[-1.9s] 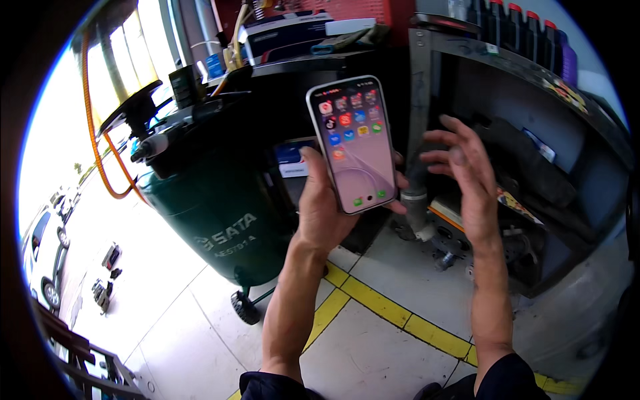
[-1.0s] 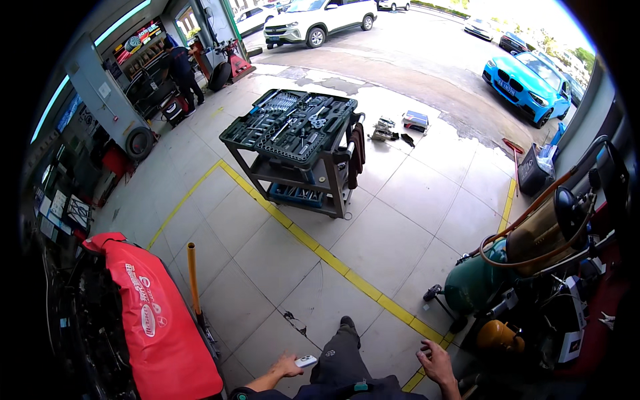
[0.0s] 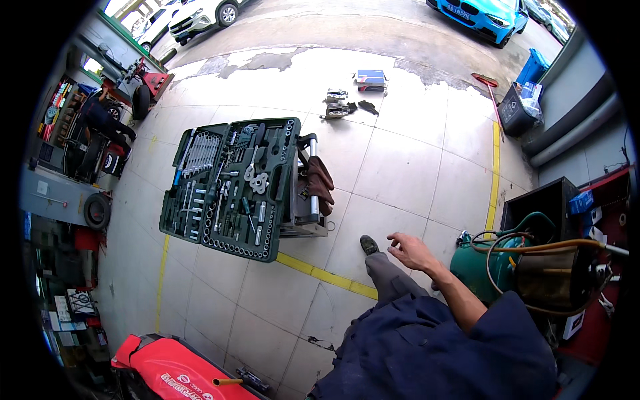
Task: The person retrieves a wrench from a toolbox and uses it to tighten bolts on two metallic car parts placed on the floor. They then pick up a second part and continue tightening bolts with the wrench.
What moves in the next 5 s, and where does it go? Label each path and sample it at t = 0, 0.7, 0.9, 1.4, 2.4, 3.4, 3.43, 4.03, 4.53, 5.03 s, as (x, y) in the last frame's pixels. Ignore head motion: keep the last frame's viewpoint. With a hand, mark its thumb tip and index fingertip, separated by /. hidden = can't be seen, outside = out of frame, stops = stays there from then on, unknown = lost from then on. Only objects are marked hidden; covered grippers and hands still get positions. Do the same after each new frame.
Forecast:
pair of black work gloves with blue cuffs: (362, 107) (362, 107) (362, 107) (362, 107) (381, 122) (367, 104) (368, 105) (337, 103) (229, 171) (206, 190)
left hand: (348, 358)/(336, 344) (348, 306)/(346, 301) (343, 286)/(336, 282) (356, 198)/(357, 206) (331, 104)/(335, 111) (370, 102)/(369, 108) (370, 106)/(371, 111) (338, 97)/(332, 100) (225, 160)/(224, 166) (205, 186)/(199, 185)
right hand: (391, 250)/(390, 239) (381, 184)/(379, 178) (378, 157)/(377, 152) (386, 111)/(388, 107) (393, 122)/(388, 122) (370, 107)/(374, 109) (372, 107)/(376, 109) (327, 91)/(330, 101) (237, 125)/(234, 127) (216, 143)/(212, 144)

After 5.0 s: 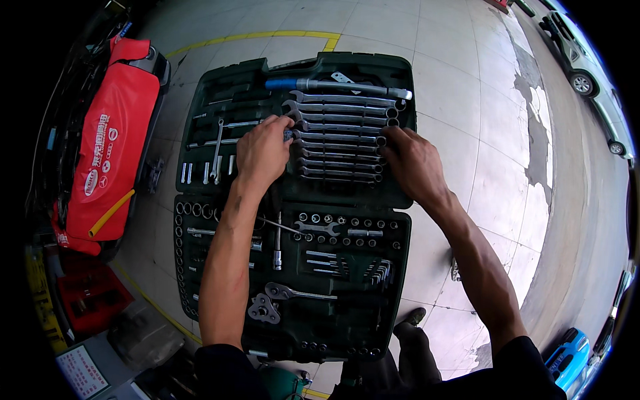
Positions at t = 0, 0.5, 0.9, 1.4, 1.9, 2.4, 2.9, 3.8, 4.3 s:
pair of black work gloves with blue cuffs: (288, 136) (288, 141) (396, 225) (458, 280) (424, 262) (417, 265) (425, 264) (433, 269) (430, 263)
dull gray ribbed metal engine mount: (455, 270) (455, 270) (455, 270) (455, 270) (462, 260) (451, 259) (449, 259) (444, 266) (447, 252)
left hand: (288, 139)/(289, 123) (293, 144)/(292, 129) (362, 373)/(377, 353) (432, 287)/(433, 282) (420, 254)/(418, 252) (417, 253)/(415, 250) (421, 260)/(427, 244) (423, 271)/(424, 260) (429, 254)/(429, 249)
right hand: (388, 147)/(387, 133) (388, 152)/(388, 137) (495, 260)/(506, 250) (444, 275)/(466, 262) (459, 268)/(473, 253) (451, 263)/(462, 247) (460, 265)/(460, 260) (460, 263)/(454, 271) (464, 243)/(460, 250)

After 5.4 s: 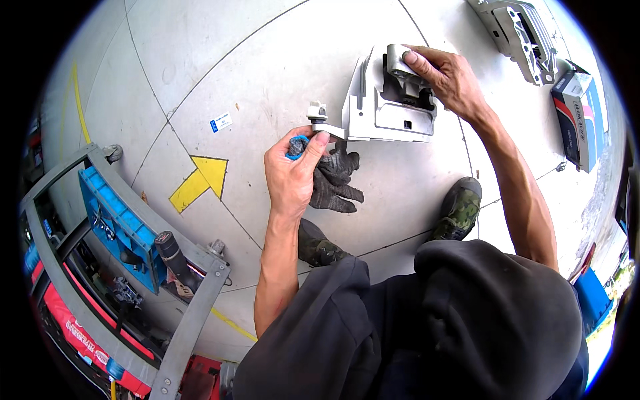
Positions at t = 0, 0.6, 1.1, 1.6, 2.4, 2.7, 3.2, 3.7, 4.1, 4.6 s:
pair of black work gloves with blue cuffs: (328, 178) (335, 187) (376, 173) (290, 186) hidden hidden hidden hidden hidden (389, 138)
dull gray ribbed metal engine mount: (388, 98) (380, 132) (394, 136) (381, 148) (381, 148) (381, 148) (381, 148) (381, 148) (381, 148) (409, 142)
left hand: (325, 131)/(327, 129) (368, 153)/(351, 145) (405, 153)/(392, 138) (320, 129)/(307, 108) unknown
right hand: (405, 62)/(405, 52) (424, 86)/(391, 95) (421, 92)/(392, 107) (460, 56)/(448, 56) unknown

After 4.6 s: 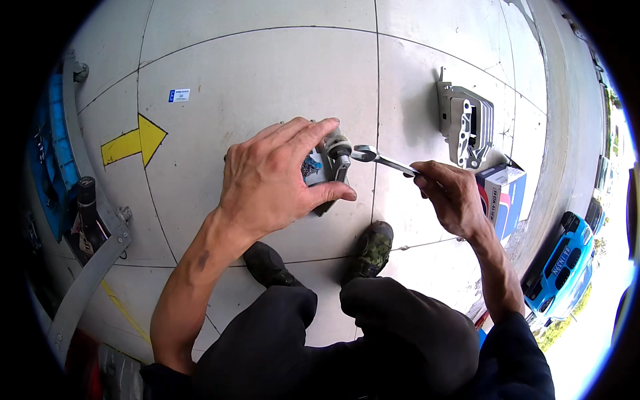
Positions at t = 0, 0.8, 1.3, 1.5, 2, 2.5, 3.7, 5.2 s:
pair of black work gloves with blue cuffs: (311, 166) (306, 169) (228, 179) (231, 181) (226, 214) (244, 253) (316, 217) (364, 253)
dull gray ribbed metal engine mount: (326, 175) (315, 188) (317, 189) (311, 188) (292, 207) (299, 235) (353, 221) (333, 244)
silver combination wrench: (395, 165) (381, 146) (358, 192) (352, 201) (348, 219) (363, 240) (412, 244) (389, 242)
left hand: (346, 196)/(328, 128) (333, 184)/(325, 129) (325, 196)/(332, 156) (316, 197)/(321, 175) (314, 216)/(318, 196) (327, 247)/(323, 236) (390, 267)/(389, 239) (371, 271)/(368, 240)
right hand: (417, 180)/(411, 169) (417, 155)/(410, 150) (376, 206)/(375, 203) (366, 216)/(366, 213) (363, 233)/(371, 227) (389, 254)/(392, 247) (422, 251)/(438, 244) (406, 240)/(418, 234)

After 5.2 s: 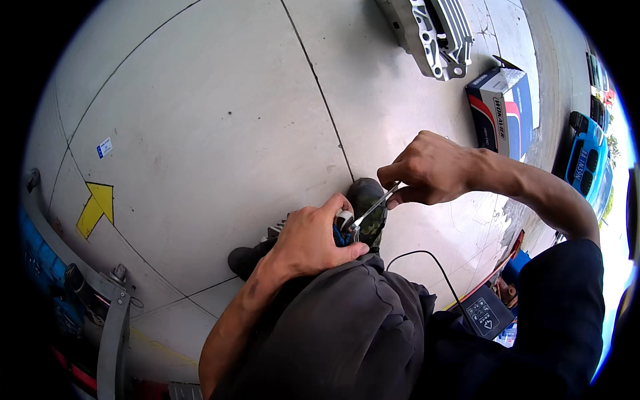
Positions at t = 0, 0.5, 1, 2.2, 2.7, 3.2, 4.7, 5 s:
pair of black work gloves with blue cuffs: (340, 234) (309, 230) (242, 242) (227, 228) stops
dull gray ribbed metal engine mount: (305, 232) (316, 235) (299, 228) (337, 230) (333, 233) hidden (323, 249) (321, 258)
silver combination wrench: (375, 206) (356, 148) (346, 145) (383, 148) (247, 154) (216, 250) (361, 208) (358, 231)
left hand: (362, 249)/(348, 210) (335, 238)/(314, 222) (244, 223)/(228, 207) (360, 248)/(340, 213) (358, 249)/(335, 216) (353, 249)/(337, 217) (351, 275)/(332, 244) (350, 288)/(334, 261)
right hand: (396, 197)/(409, 184) (378, 117)/(378, 116) (358, 61)/(358, 81) (410, 77)/(407, 99) (205, 159)/(241, 176) (200, 273)/(220, 259) (371, 198)/(402, 164) (367, 212)/(404, 183)

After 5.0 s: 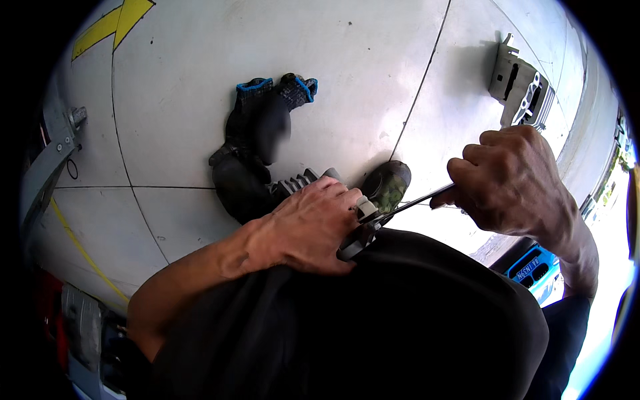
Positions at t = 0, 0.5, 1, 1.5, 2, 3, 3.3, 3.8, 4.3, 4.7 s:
dull gray ribbed metal engine mount: (330, 213) (312, 215) (330, 210) (337, 210) (334, 213) (339, 202) (325, 198) (356, 200) (345, 200) (343, 202)
silver combination wrench: (415, 202) (358, 219) (423, 205) (418, 184) (410, 179) (403, 173) (401, 172) (444, 175) (415, 167) (419, 152)
left hand: (352, 257)/(348, 222) (332, 265)/(336, 228) (345, 260)/(348, 223) (355, 255)/(347, 225) (352, 257)/(349, 223) (354, 236)/(343, 195) (341, 228)/(332, 185) (364, 229)/(353, 202) (363, 238)/(353, 203) (356, 238)/(354, 196)
right hand: (436, 189)/(483, 184) (358, 222)/(373, 221) (459, 194)/(480, 192) (453, 170)/(479, 159) (436, 168)/(456, 159) (374, 187)/(372, 198) (400, 185)/(395, 194) (486, 160)/(493, 152) (456, 142)/(465, 134) (454, 137)/(469, 126)

